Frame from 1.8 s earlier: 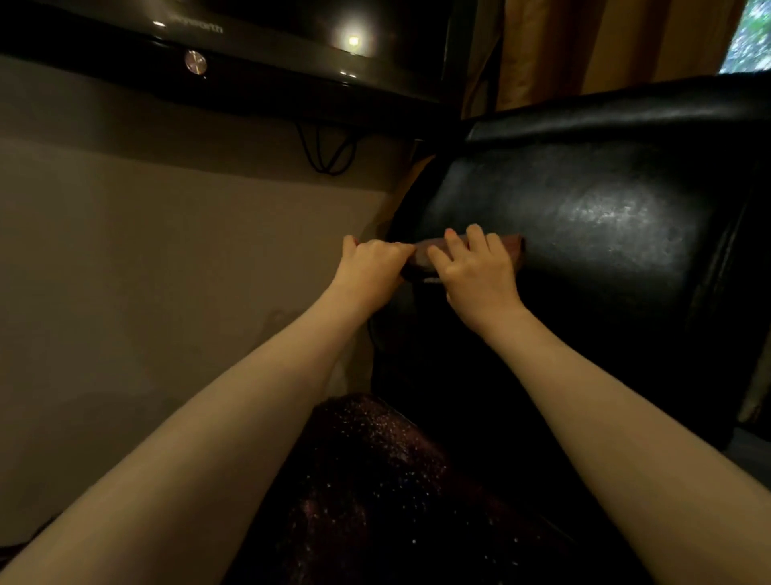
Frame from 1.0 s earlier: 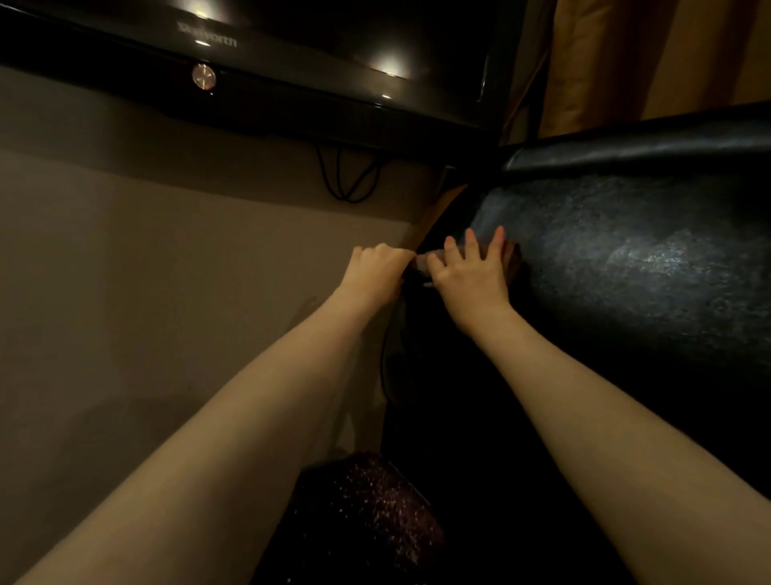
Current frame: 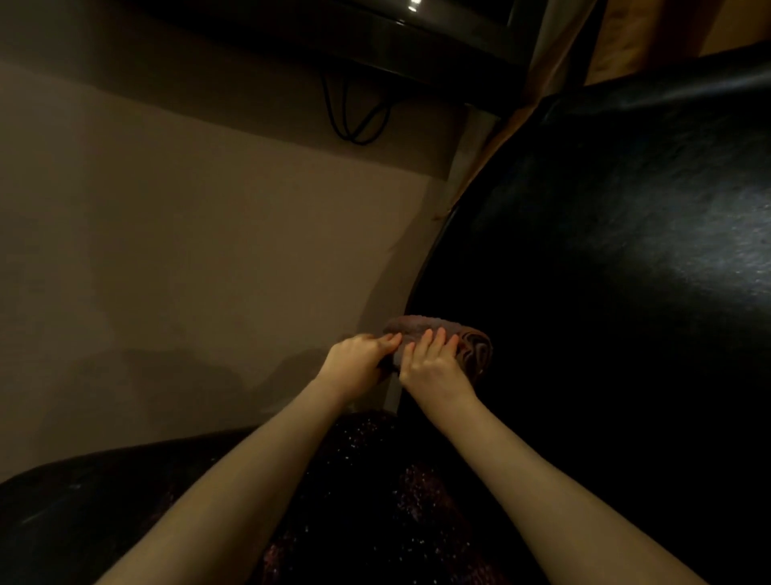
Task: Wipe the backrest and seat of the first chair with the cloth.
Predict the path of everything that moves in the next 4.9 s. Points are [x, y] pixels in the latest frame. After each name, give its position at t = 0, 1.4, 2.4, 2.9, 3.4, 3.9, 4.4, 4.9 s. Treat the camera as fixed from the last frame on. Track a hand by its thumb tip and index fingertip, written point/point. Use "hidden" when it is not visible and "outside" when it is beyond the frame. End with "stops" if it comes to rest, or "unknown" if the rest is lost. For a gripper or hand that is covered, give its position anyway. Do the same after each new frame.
folded gray-brown cloth: [434, 341] [431, 365] [448, 314] [399, 320] [465, 395] [476, 319] [470, 400] [446, 412]
left hand: [392, 361]/[403, 326] [379, 401]/[378, 398] [385, 338]/[393, 324] [382, 311]/[391, 290] [412, 378]/[424, 367] [417, 318]/[430, 296] [416, 396]/[427, 385] [414, 384]/[429, 375]
right hand: [429, 366]/[438, 377] [411, 380]/[408, 365] [428, 355]/[442, 353] [410, 326]/[405, 293] [452, 413]/[454, 386] [447, 351]/[463, 328] [451, 423]/[456, 401] [460, 417]/[457, 394]

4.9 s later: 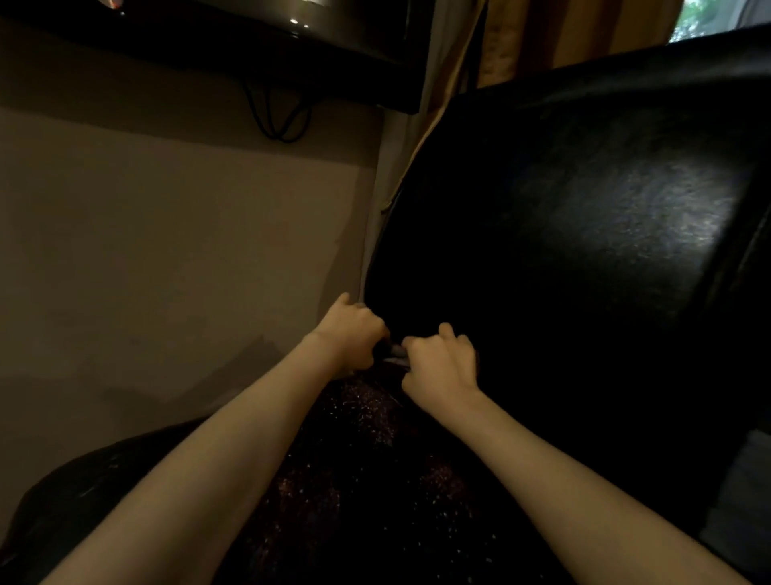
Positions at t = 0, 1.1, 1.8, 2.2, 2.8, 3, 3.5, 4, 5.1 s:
folded gray-brown cloth: [398, 359] [512, 488] [588, 384] [611, 339] [580, 453] [632, 393] [634, 543] [693, 465] [530, 495]
left hand: [371, 344]/[381, 336] [496, 440]/[514, 439] [542, 339]/[556, 317] [592, 294]/[575, 288] [550, 385]/[541, 380] [610, 320]/[603, 312] [612, 489]/[581, 462] [684, 426]/[652, 415] [507, 561]/[512, 533]
right hand: [408, 360]/[404, 345] [530, 501]/[525, 486] [648, 408]/[629, 353] [704, 326]/[694, 300] [663, 446]/[654, 433] [717, 383]/[702, 369] [710, 557]/[702, 546] [760, 451]/[736, 419] [564, 529]/[552, 480]

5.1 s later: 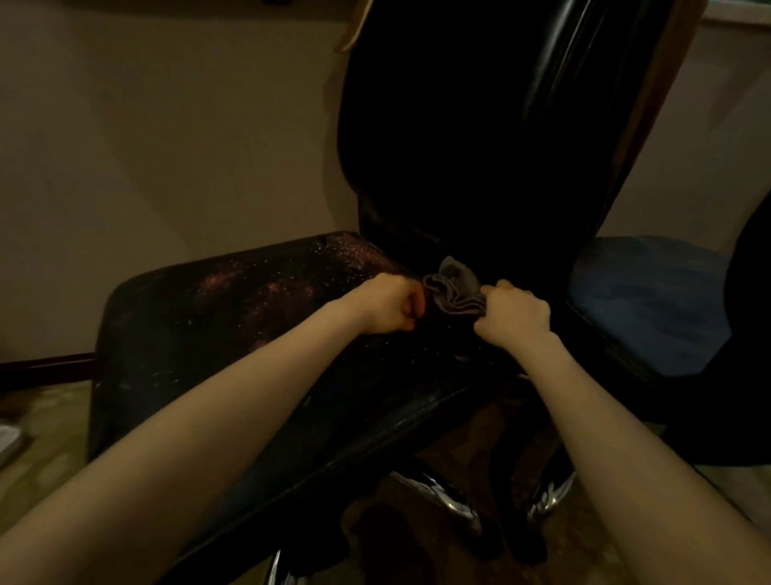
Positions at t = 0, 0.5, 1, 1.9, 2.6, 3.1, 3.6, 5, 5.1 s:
folded gray-brown cloth: [455, 294] [440, 316] [422, 330] [441, 311] [341, 343] [395, 318] [350, 337] [102, 407] [51, 436]
left hand: [410, 321]/[422, 308] [359, 378]/[361, 359] [334, 387]/[335, 368] [329, 370]/[333, 372] [265, 406]/[262, 394] [160, 407]/[184, 359] [85, 513]/[100, 524] outside/[3, 488] [11, 528]/[36, 498]
right hand: [476, 316]/[481, 287] [457, 334]/[457, 313] [442, 356]/[444, 349] [454, 334]/[471, 291] [347, 357]/[348, 334] [408, 342]/[418, 324] [346, 350]/[367, 331] [92, 445]/[130, 403] [41, 472]/[87, 428]

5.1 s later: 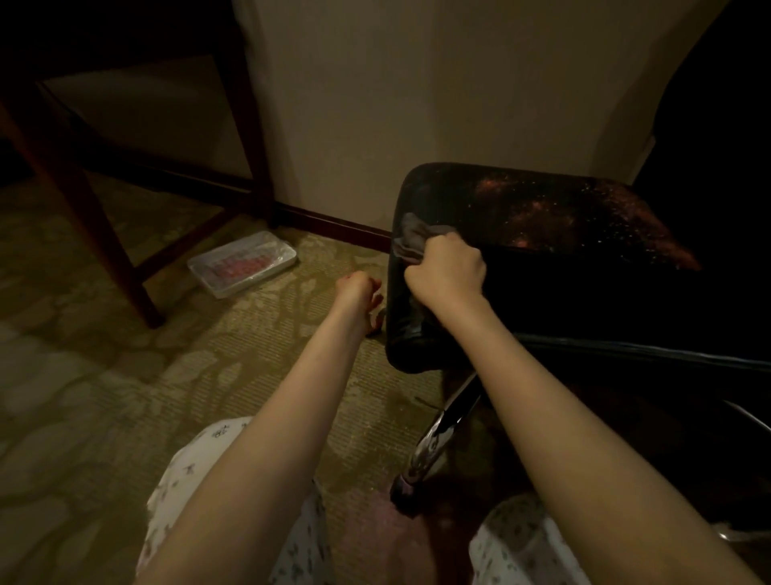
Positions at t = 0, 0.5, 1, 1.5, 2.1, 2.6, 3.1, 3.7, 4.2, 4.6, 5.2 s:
folded gray-brown cloth: [419, 241] [442, 251] [698, 258] [584, 260] [712, 255] [673, 238] [506, 222] [588, 223] [378, 225] [398, 190] [432, 200]
left hand: [370, 288]/[380, 278] [376, 263]/[385, 263] [547, 262]/[555, 263] [535, 290]/[547, 282] [498, 274]/[494, 257] [483, 282]/[476, 271] [487, 279]/[478, 270] [436, 262]/[423, 254] [412, 290]/[398, 289] [399, 279]/[395, 266] [366, 250]/[362, 243]
right hand: [415, 259]/[431, 247] [437, 229]/[441, 228] [701, 281]/[715, 284] [586, 262]/[586, 264] [721, 265]/[739, 271] [665, 243]/[670, 246] [500, 214]/[499, 212] [585, 225]/[589, 230] [372, 224]/[380, 225] [406, 183]/[403, 181] [408, 215]/[419, 203]

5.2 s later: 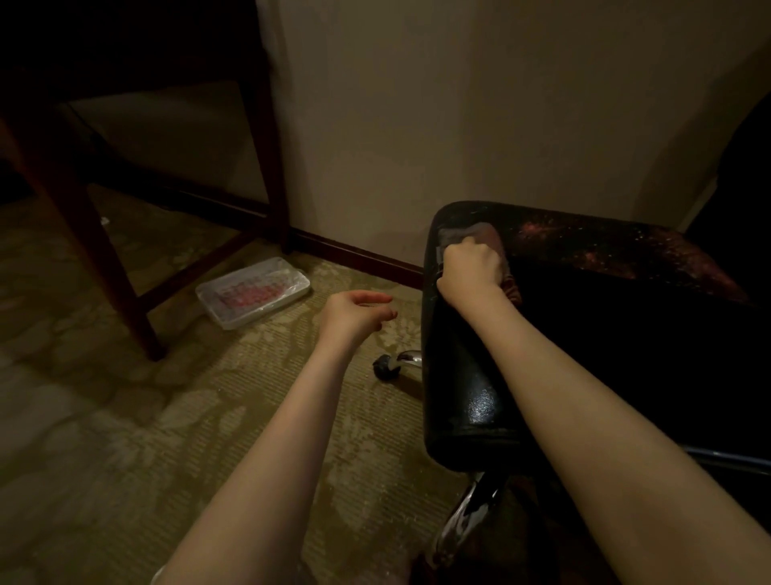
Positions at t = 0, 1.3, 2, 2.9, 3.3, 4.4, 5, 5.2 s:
folded gray-brown cloth: [475, 251] [412, 260] [465, 281] [471, 285] [460, 283] [493, 243] stops
left hand: [399, 309]/[395, 299] [374, 291]/[390, 282] [427, 268]/[443, 266] [473, 248]/[480, 262] [441, 293]/[464, 277] [474, 241]/[491, 236] stops
right hand: [447, 268]/[459, 253] [430, 263]/[429, 238] [466, 285]/[456, 284] [472, 285]/[468, 277] [459, 286]/[455, 278] [484, 242]/[496, 232] [484, 238]/[491, 232] [483, 236]/[489, 234]

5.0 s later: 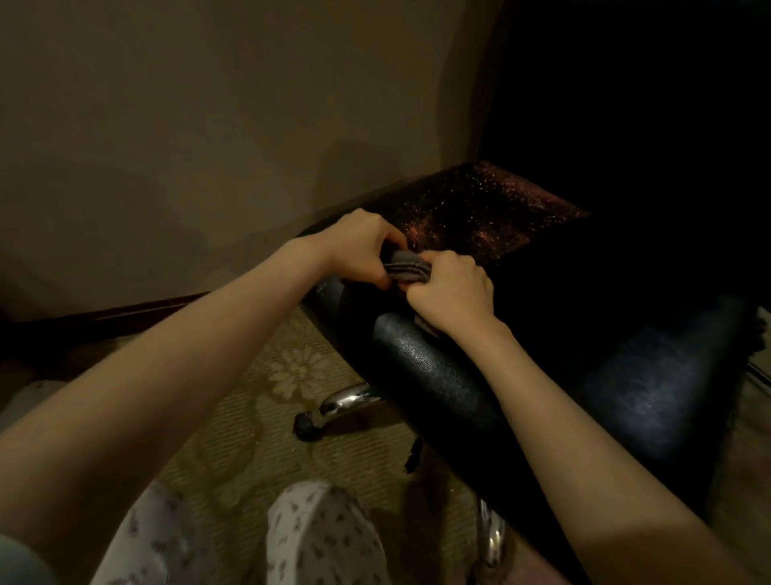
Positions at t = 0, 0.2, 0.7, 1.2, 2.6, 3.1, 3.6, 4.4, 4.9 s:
folded gray-brown cloth: [408, 271] [413, 269] [427, 271] [430, 267] [350, 177] [315, 241] [271, 361] [352, 300] [478, 208]
left hand: [397, 287]/[407, 263] [394, 284]/[407, 263] [399, 266]/[416, 263] [401, 269]/[416, 260] [336, 184]/[343, 167] [294, 247]/[310, 220] [255, 375]/[273, 351] [321, 310]/[336, 290] [450, 203]/[502, 164]
right hand: [411, 275]/[404, 258] [407, 272]/[405, 262] [424, 270]/[425, 261] [430, 265]/[435, 260] [358, 183]/[362, 157] [317, 274]/[320, 248] [265, 392]/[279, 364] [367, 344]/[361, 300] [483, 232]/[505, 210]

